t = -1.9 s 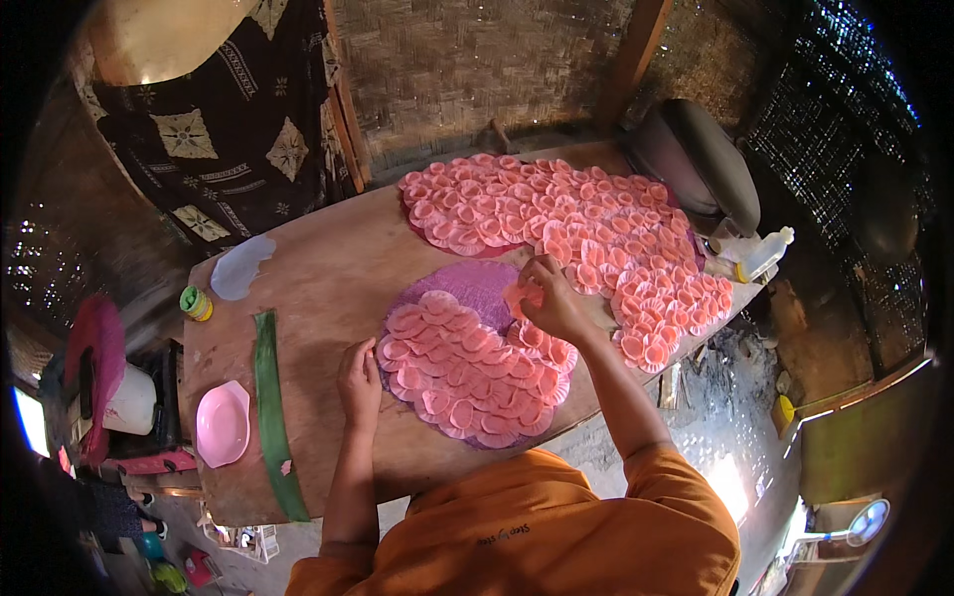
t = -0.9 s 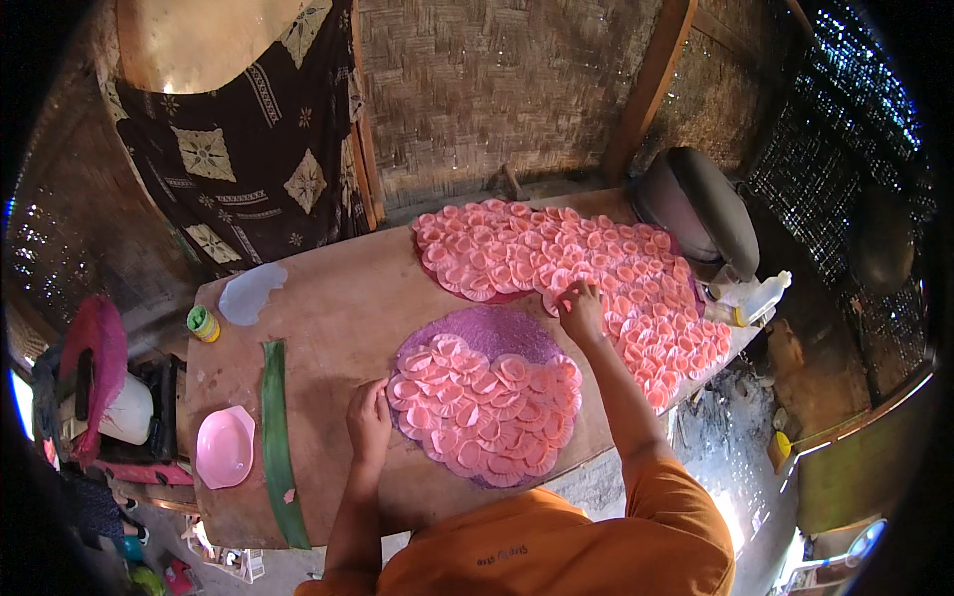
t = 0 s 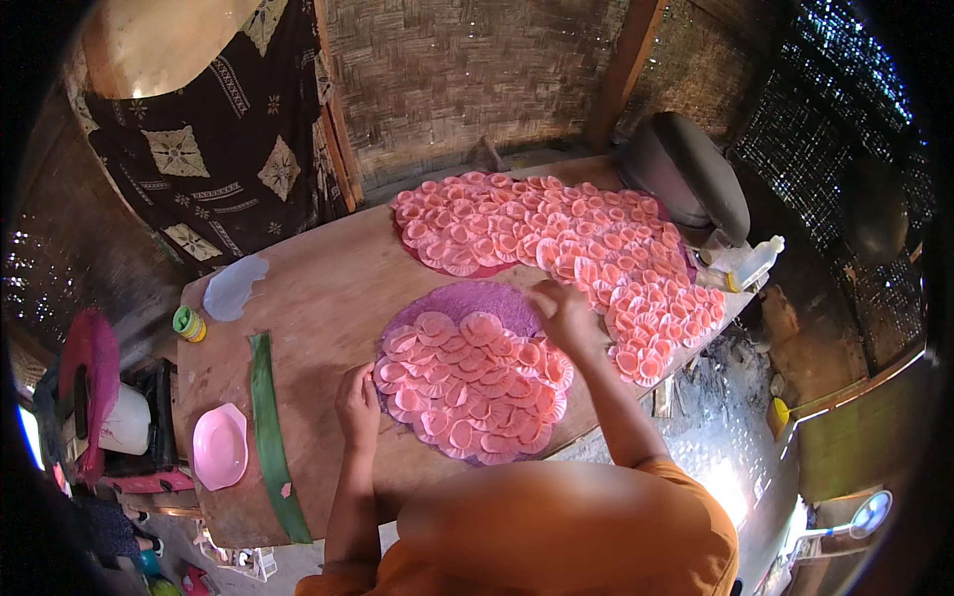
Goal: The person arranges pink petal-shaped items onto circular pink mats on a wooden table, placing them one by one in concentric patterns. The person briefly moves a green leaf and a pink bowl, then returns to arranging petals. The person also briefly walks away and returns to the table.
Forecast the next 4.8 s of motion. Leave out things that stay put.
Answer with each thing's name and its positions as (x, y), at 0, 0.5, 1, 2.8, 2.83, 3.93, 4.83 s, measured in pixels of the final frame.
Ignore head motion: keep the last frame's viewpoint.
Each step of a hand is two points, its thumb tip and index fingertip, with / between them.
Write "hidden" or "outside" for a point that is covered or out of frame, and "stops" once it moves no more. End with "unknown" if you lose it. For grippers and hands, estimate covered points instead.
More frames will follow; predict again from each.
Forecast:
pink petal-shaped cracker: hidden (527, 290) (461, 323) hidden hidden hidden hidden
right hand: (530, 304)/(536, 291) (545, 286)/(534, 288) (461, 332)/(458, 316) (554, 273)/(558, 268) (558, 275)/(562, 269) (537, 346)/(537, 333) (586, 311)/(590, 302)

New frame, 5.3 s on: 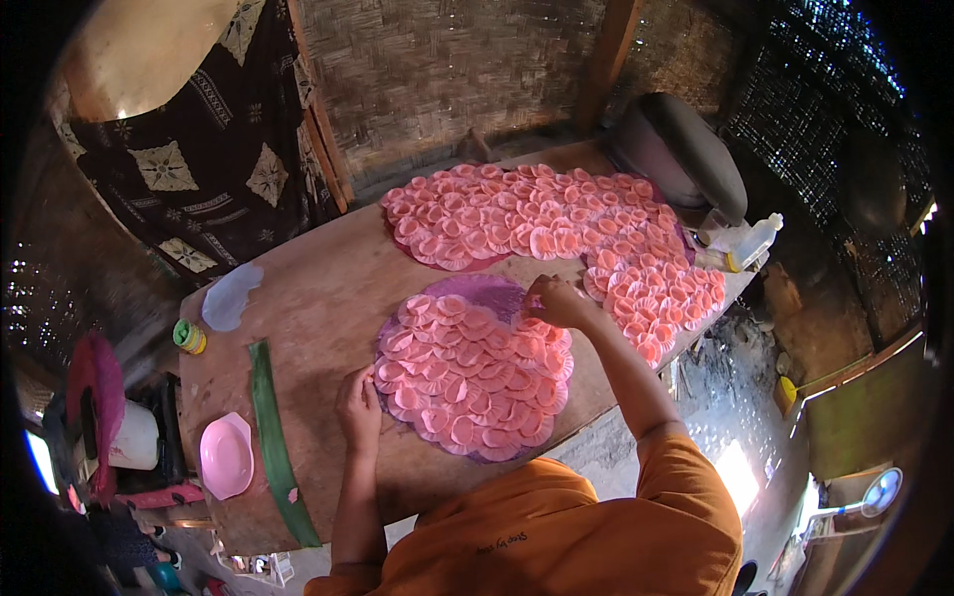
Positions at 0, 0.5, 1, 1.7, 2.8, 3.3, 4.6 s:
pink petal-shaped cracker: hidden hidden (567, 301) (524, 284) hidden hidden hidden
pink petal-shaped cracker: hidden hidden hidden hidden (645, 357) (626, 317) hidden
right hand: (529, 306)/(527, 300) (540, 290)/(536, 282) (579, 292)/(577, 285) (527, 294)/(529, 284) (639, 357)/(643, 351) (642, 315)/(626, 310) (637, 334)/(636, 330)

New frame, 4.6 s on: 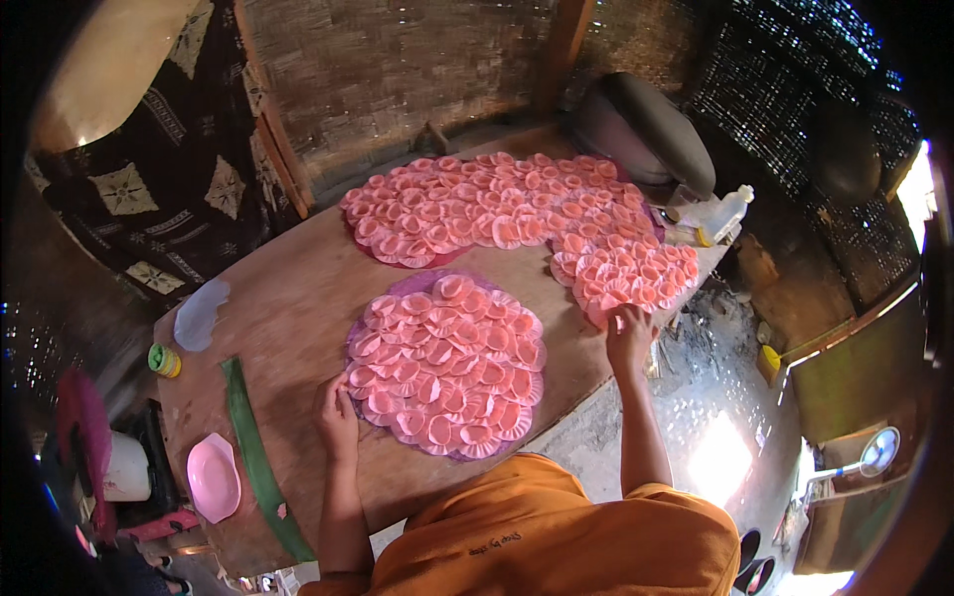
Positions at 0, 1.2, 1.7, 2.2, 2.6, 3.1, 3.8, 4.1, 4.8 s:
round purple mesh mat: (444, 365) (441, 369) (441, 369) (441, 369) (441, 369) (447, 366) (415, 368) (324, 321) (315, 298)
left hand: (341, 388)/(343, 378) (350, 410)/(341, 399) (350, 410)/(347, 405) (350, 412)/(348, 406) (356, 415)/(344, 407) (366, 413)/(356, 411) (326, 390)/(329, 393) (248, 313)/(248, 316) (189, 344)/(179, 336)
right hand: (610, 316)/(609, 312) (494, 273)/(496, 267) (427, 270)/(422, 270) (434, 287)/(424, 275) (484, 263)/(481, 256) (487, 280)/(502, 280) (471, 276)/(470, 279) (382, 251)/(387, 255) (398, 290)/(393, 282)

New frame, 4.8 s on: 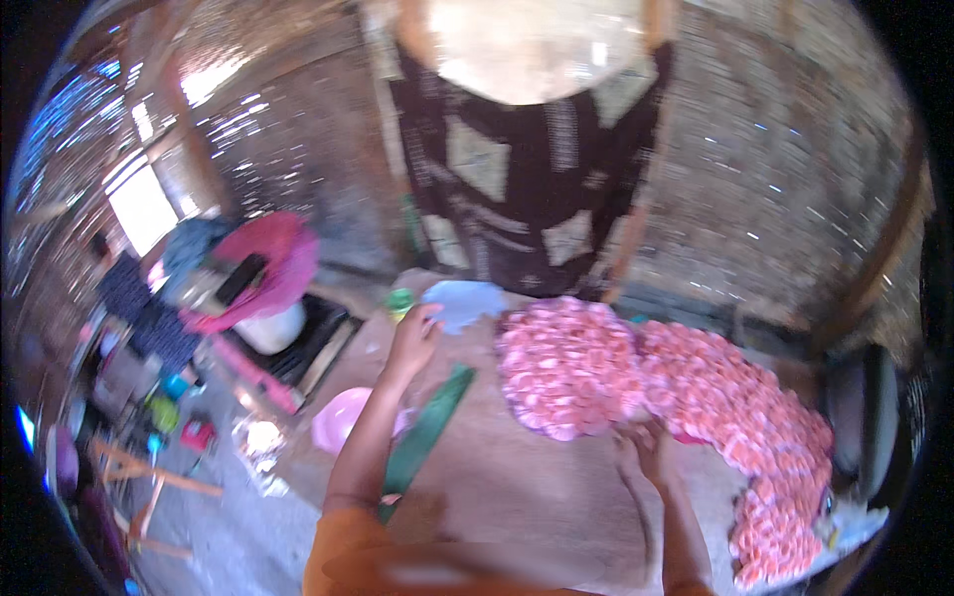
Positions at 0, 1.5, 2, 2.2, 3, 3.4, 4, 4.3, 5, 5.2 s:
round deep pink mesh mat: (273, 261) (225, 221) (456, 259) (575, 420) (646, 529) (655, 518) (651, 515) (652, 517) (644, 538) (644, 537)
pink petal-shaped cracker: hidden hidden hidden hidden (740, 570) (755, 578) (751, 499) (814, 551) stops
pink petal-shaped cracker: hidden hidden hidden hidden hidden hidden hidden hidden (745, 532) (719, 531)
left hand: (440, 322)/(436, 308) (268, 273)/(266, 255) (258, 260)/(255, 245) (240, 235)/(240, 218) (590, 560)/(618, 534) (598, 539)/(619, 511) (588, 528)/(601, 512) (586, 531)/(601, 515) (591, 511)/(603, 503) (592, 510)/(604, 502)
right hand: (634, 432)/(634, 422) (273, 186)/(277, 185) (596, 277)/(603, 286) (704, 463)/(707, 468) (749, 577)/(753, 577) (747, 569)/(753, 571) (709, 458)/(726, 453) (713, 485)/(728, 473) (741, 533)/(747, 534) (727, 527)/(735, 525)

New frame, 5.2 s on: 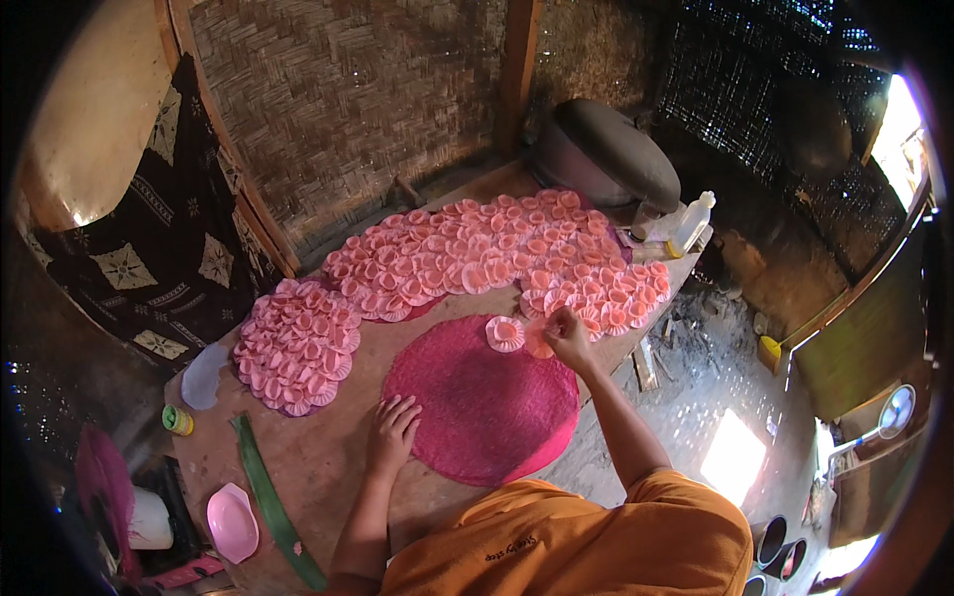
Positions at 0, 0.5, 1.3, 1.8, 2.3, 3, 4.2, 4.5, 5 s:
round deep pink mesh mat: (480, 399) (480, 398) (470, 377) (488, 381) stops
pink petal-shaped cracker: (540, 338) (496, 313) stops
pink petal-shaped cracker: hidden (585, 315) (539, 322) (519, 322) stops
pink petal-shaped cracker: hidden hidden hidden (556, 299) (547, 324) (540, 330) stops
pink petal-shaped cracker: hidden hidden hidden hidden hidden (539, 296) (551, 342) stops
pink petal-shaped cracker: hidden hidden hidden hidden hidden hidden (594, 342) (561, 372) (562, 376)
left hand: (417, 421)/(418, 408) (413, 418)/(414, 406) (405, 414)/(405, 402) (405, 414)/(405, 402) (405, 413)/(405, 402) (405, 412)/(404, 400) (475, 419)/(473, 389) (474, 414)/(471, 385) (475, 406)/(469, 379)
right hand: (544, 329)/(551, 322) (573, 323)/(577, 311) (544, 318)/(550, 306) (552, 306)/(549, 293) (551, 329)/(555, 313) (540, 298)/(540, 290) (595, 338)/(600, 331) (561, 366)/(568, 358) (561, 367)/(569, 358)

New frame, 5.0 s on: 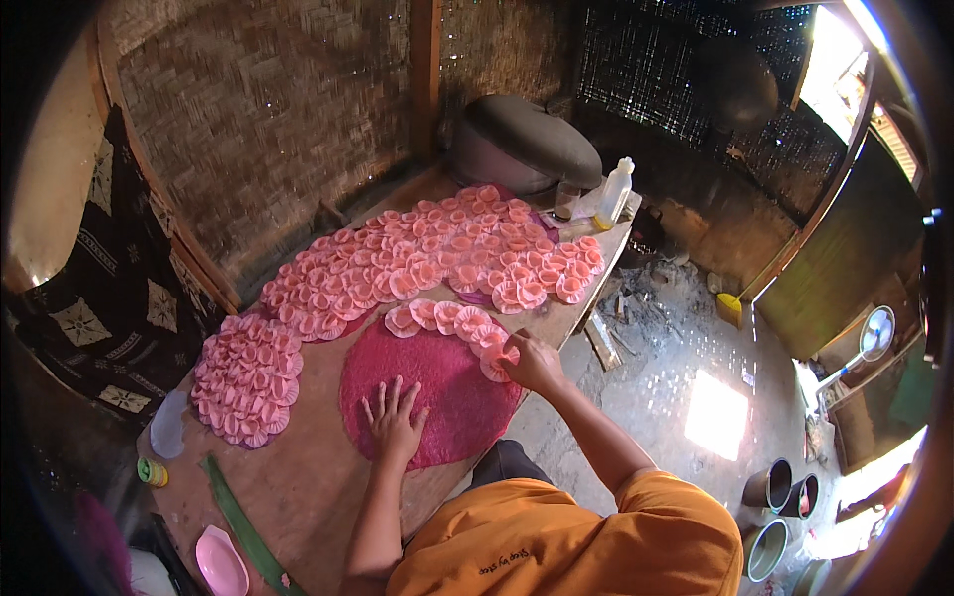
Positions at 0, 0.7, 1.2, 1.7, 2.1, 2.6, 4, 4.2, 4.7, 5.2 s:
pink petal-shaped cracker: (499, 362) (499, 332) stops
pink petal-shaped cracker: hidden (530, 294) (399, 329) (374, 349) stops
pink petal-shaped cracker: hidden hidden (509, 297) (509, 297) (511, 299) (406, 340) (400, 347) stops
pink petal-shaped cracker: hidden hidden hidden hidden hidden hidden (559, 285) (552, 278) (428, 339) (425, 339)
left hand: (427, 410)/(416, 385) (440, 413)/(421, 388) (449, 419)/(429, 394) stops
right hand: (505, 356)/(511, 347) (531, 292)/(529, 281) (411, 336)/(406, 317) (416, 334)/(410, 314) (515, 296)/(515, 286) (411, 338)/(413, 327) (552, 296)/(551, 287) (545, 275)/(547, 277) (425, 344)/(428, 333) (538, 298)/(542, 288)

